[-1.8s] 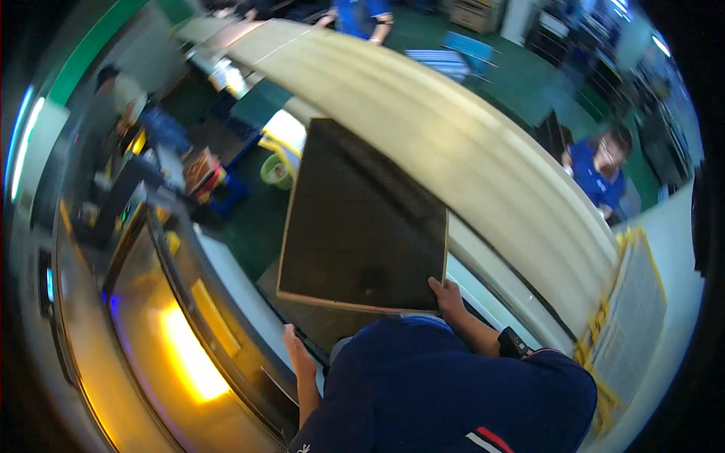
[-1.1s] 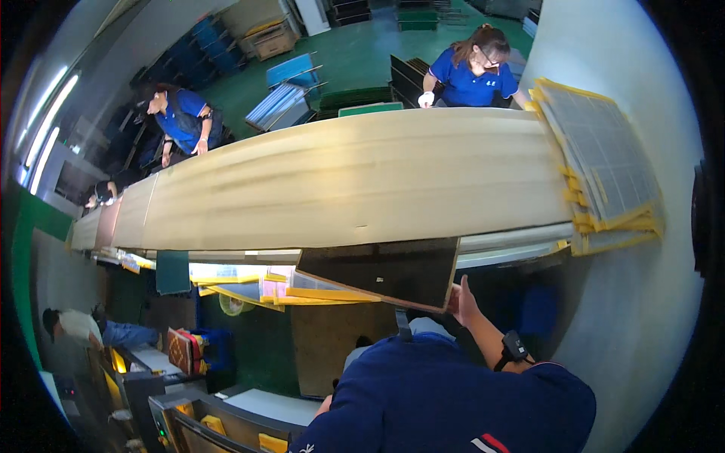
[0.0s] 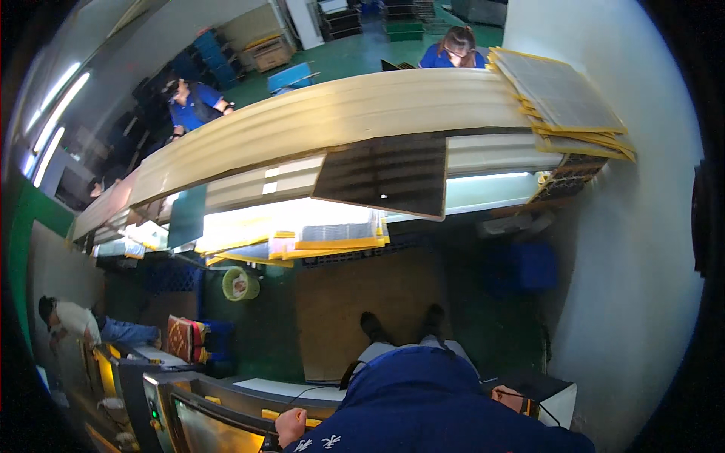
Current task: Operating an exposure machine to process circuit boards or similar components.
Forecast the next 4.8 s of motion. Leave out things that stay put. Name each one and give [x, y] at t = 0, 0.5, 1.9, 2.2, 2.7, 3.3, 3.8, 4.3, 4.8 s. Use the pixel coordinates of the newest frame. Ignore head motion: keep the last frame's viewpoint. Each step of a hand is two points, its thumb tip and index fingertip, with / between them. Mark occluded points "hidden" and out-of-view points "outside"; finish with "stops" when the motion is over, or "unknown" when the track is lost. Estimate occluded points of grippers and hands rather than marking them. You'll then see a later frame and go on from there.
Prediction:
narrow black circuit board: hidden hidden hidden hidden hidden [413, 23] [346, 106] [252, 248] [274, 429]
left hand: [306, 414]/[302, 415] [304, 412]/[302, 413] [311, 417]/[301, 410] [310, 413]/[305, 412] [315, 354]/[310, 349] [363, 364]/[353, 360] [341, 374]/[332, 368] [256, 353]/[268, 330] [327, 445]/[323, 448]
right hand: [487, 382]/[487, 385] [488, 384]/[489, 386] [359, 283]/[373, 298] [341, 269]/[358, 278] [360, 240]/[365, 252] [383, 248]/[373, 253] [324, 149]/[314, 159] [346, 271]/[357, 265] [360, 306]/[351, 313]

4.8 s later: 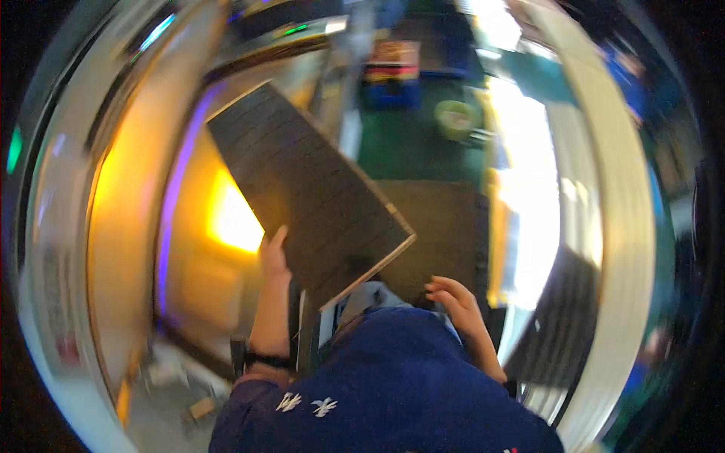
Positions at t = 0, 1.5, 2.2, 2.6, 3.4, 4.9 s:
narrow black circuit board: [306, 193] [244, 296] [204, 272] stops
translucent exposure frame lid with black handle: [119, 215] [193, 226] [246, 205] [259, 227] stops
left hand: [284, 230]/[280, 221] [259, 281]/[249, 282] [252, 256]/[239, 256] [252, 267]/[236, 266] [251, 267]/[235, 264] [165, 287]/[158, 271]
right hand: [440, 292]/[434, 278] [217, 139]/[204, 130] [345, 208]/[343, 192] [351, 163]/[350, 161] [358, 178]/[351, 175] [172, 214]/[163, 227]

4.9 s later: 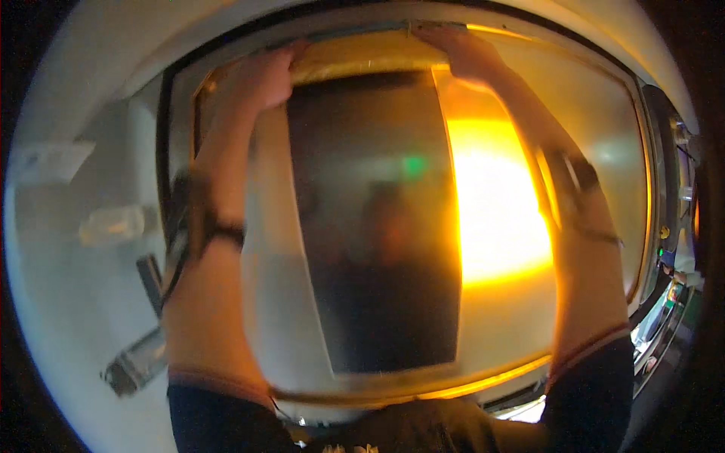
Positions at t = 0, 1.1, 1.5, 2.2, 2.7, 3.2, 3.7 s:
yellow taped squeegee: [362, 53] [478, 335] [490, 341] [400, 321] [382, 47] [408, 217] [479, 326]
left hand: [284, 78]/[312, 44] [418, 406]/[436, 373] [427, 401]/[444, 368] [329, 327]/[340, 296] [298, 72]/[323, 38] [325, 254]/[349, 203] [414, 362]/[430, 336]
right hand: [463, 55]/[425, 30] [637, 254]/[646, 251] [649, 252]/[658, 248] [484, 307]/[466, 293] [474, 65]/[437, 34] [501, 215]/[474, 190] [536, 317]/[529, 307]

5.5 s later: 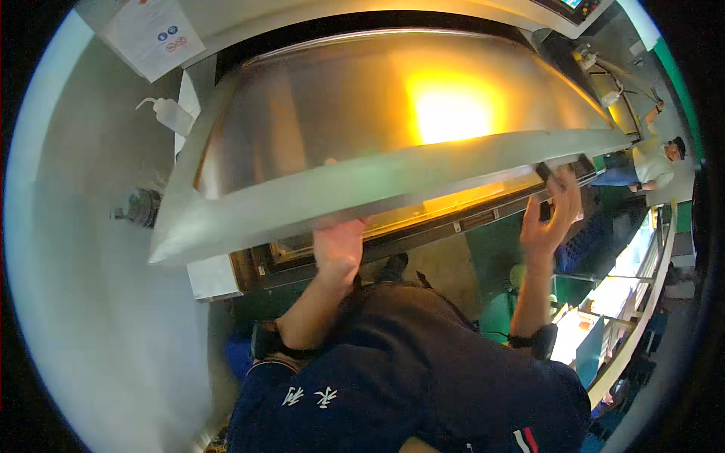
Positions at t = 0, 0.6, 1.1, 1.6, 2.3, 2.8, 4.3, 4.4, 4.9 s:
wide black circuit board: hidden [386, 173] [388, 158] [402, 215] [450, 424] [433, 452] outside stops
translucent exposure frame lid with black handle: [391, 116] [430, 85] [449, 62] [585, 74] stops
left hand: [358, 255]/[330, 175] [203, 206]/[261, 73] [249, 174]/[282, 66] [362, 193]/[364, 178] [429, 288]/[437, 277] [420, 329]/[426, 319] [422, 284]/[423, 279] [424, 290]/[425, 285] [438, 335]/[439, 329]
right hand: [516, 203]/[528, 191] [441, 161]/[449, 145] [425, 190]/[437, 187] [412, 278]/[404, 289] [374, 431]/[371, 424] [387, 424]/[389, 418] [445, 362]/[445, 355] [454, 364]/[456, 358] [439, 389]/[443, 382]

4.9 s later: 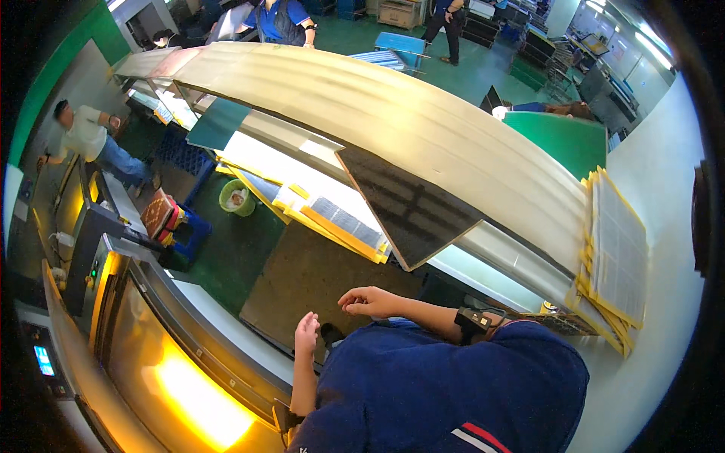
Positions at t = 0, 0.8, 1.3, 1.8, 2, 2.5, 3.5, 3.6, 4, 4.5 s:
green circuit board: [561, 138] [496, 195] [388, 203] [224, 325] [234, 398] outside outside stops
translucent exposure frame lid with black handle: [77, 368] [77, 368] [77, 368] [77, 368] [77, 368] [77, 368] [215, 434] [211, 416] [212, 415] [225, 407]
left hand: [314, 321]/[312, 315] [325, 291]/[324, 284] [282, 234]/[304, 226] [234, 371]/[225, 362] [265, 427]/[259, 422] outside [255, 389]/[245, 389] [245, 379]/[238, 372] [245, 421]/[243, 429] [256, 422]/[250, 433]
right hand: [347, 310]/[340, 304] [483, 279]/[469, 258] [459, 282]/[443, 259] [346, 288]/[336, 283] [288, 326]/[286, 327] [230, 399]/[235, 396] [200, 353]/[191, 350] [229, 341]/[217, 336] [242, 333]/[234, 329] [217, 319]/[211, 320]

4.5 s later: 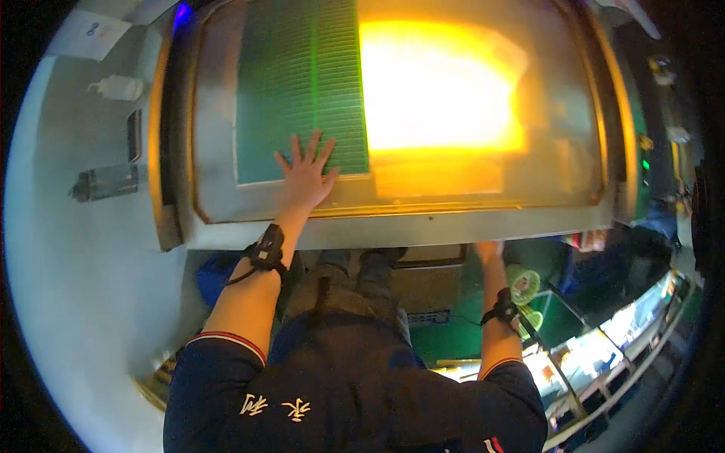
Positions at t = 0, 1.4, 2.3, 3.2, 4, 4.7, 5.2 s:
translucent exposure frame lid with black handle: [397, 108] [373, 86] stops
yellow taped squeegee: hidden [471, 240] [293, 15] [321, 230] [341, 5] [371, 218] [425, 181]
left hand: [338, 166]/[332, 139] [348, 187]/[343, 147] [244, 34]/[257, 15] [263, 244]/[280, 215] [282, 22]/[300, 0] [298, 238]/[322, 203] [352, 229]/[366, 191]
right hand: [473, 228]/[479, 217] [522, 294]/[521, 271] [356, 10]/outside [394, 238]/[368, 209] [403, 8]/outside [426, 226]/[415, 192] [620, 167]/[640, 172]

